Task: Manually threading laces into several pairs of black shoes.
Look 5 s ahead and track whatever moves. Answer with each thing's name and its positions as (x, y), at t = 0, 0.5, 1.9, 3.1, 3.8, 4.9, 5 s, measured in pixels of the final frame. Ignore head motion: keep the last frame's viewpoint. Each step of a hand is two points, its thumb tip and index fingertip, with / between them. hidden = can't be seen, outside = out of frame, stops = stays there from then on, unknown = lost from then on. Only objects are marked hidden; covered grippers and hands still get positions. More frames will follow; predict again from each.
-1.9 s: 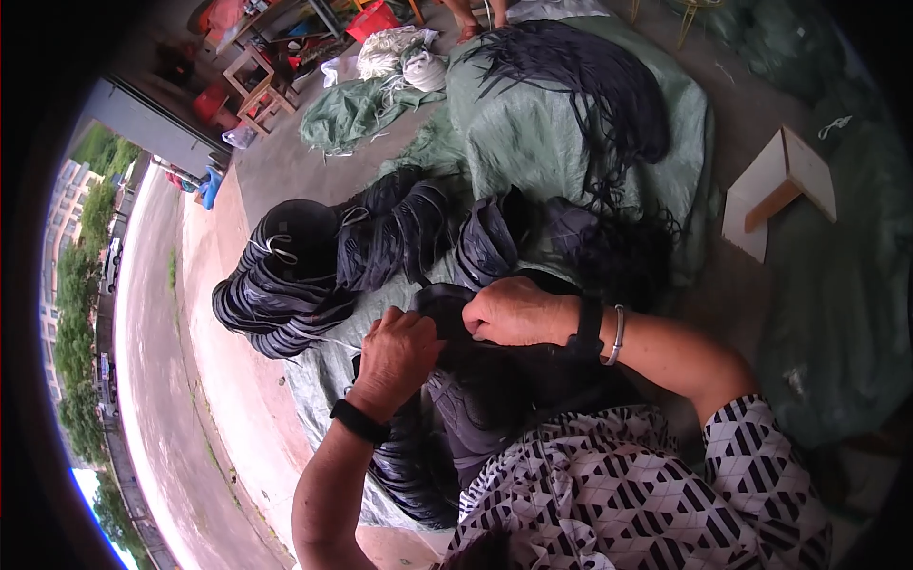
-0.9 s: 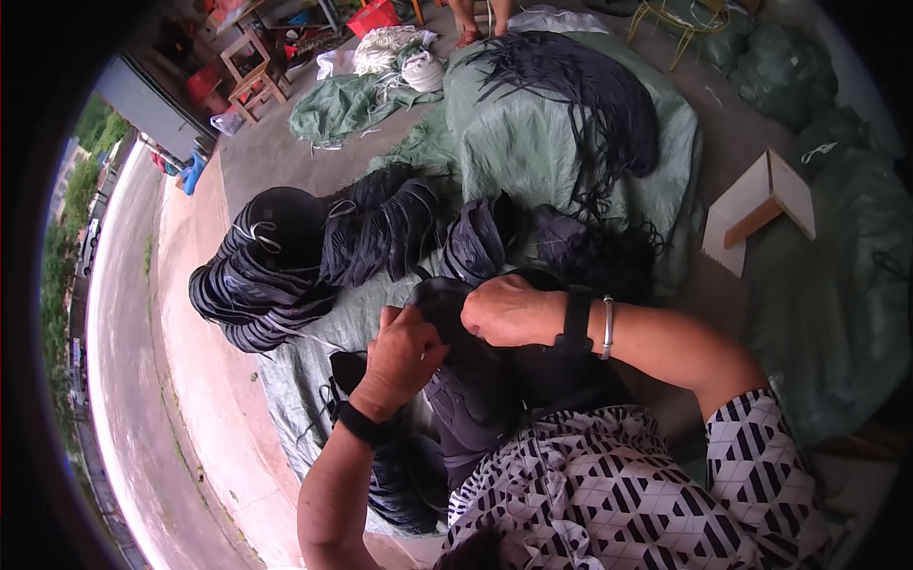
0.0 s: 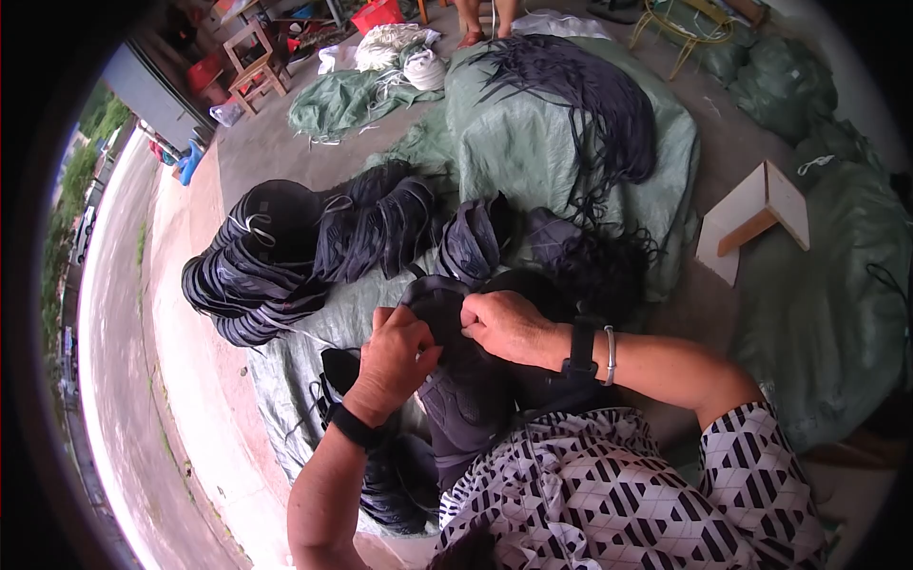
black shoelace: (451, 339) (452, 339) (455, 337) (446, 355) (452, 370) (448, 360) (448, 351)
right hand: (465, 330)/(471, 325) (465, 330)/(469, 329) (459, 323)/(457, 320) (464, 349)/(458, 347) (472, 379)/(460, 380) (461, 362)/(473, 350) (464, 357)/(473, 348)

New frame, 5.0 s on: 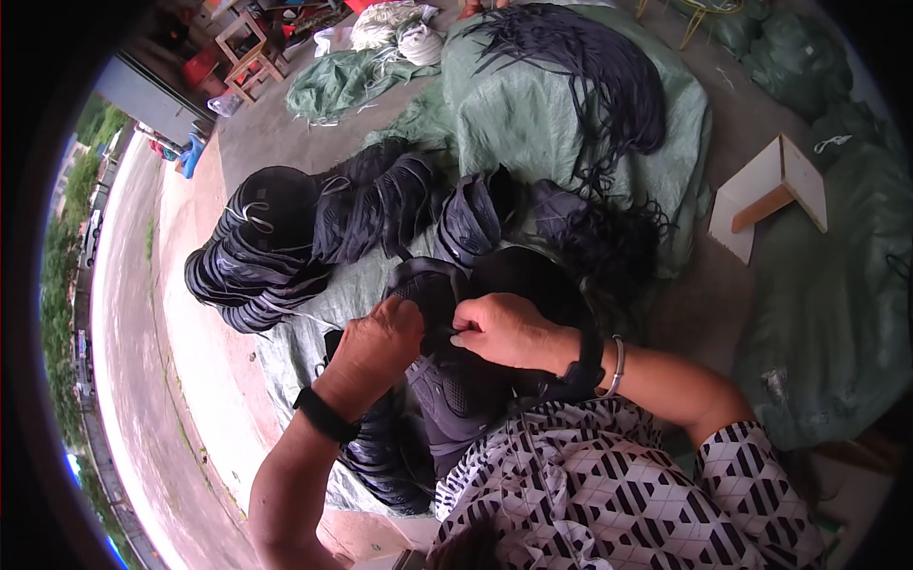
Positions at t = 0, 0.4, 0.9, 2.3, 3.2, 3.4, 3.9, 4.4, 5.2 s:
black shoelace: (439, 335) (449, 347) (443, 348) (448, 327) (453, 324) (448, 330) (458, 323) (444, 330) (444, 329)
left hand: (412, 333)/(410, 325) (431, 334)/(418, 328) (414, 332)/(416, 327) (432, 334)/(446, 356) (450, 361)/(435, 344) (424, 341)/(406, 350) (427, 340)/(411, 331) (407, 350)/(398, 353) (383, 337)/(385, 329)
right hand: (455, 341)/(465, 331) (467, 355)/(480, 346) (467, 356)/(479, 346) (458, 248)/(467, 281) (544, 263)/(533, 261) (492, 314)/(481, 297) (541, 264)/(543, 261) (507, 353)/(502, 335) (501, 293)/(500, 290)

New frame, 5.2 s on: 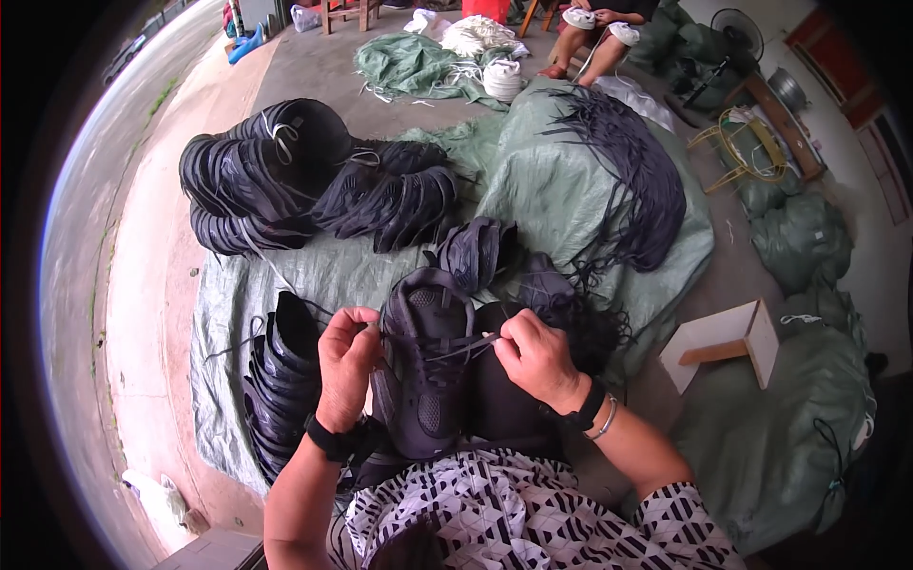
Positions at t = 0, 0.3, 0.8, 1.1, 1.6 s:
black shoelace: (439, 348) (442, 352) (412, 336) (413, 338) (434, 352)
left hand: (377, 328)/(380, 321) (369, 328)/(373, 319) (265, 286)/(267, 275) (260, 302)/(264, 291) (323, 352)/(328, 339)
right hand: (502, 338)/(506, 335) (496, 343)/(490, 336) (480, 371)/(473, 362) (488, 330)/(488, 320) (590, 353)/(582, 350)

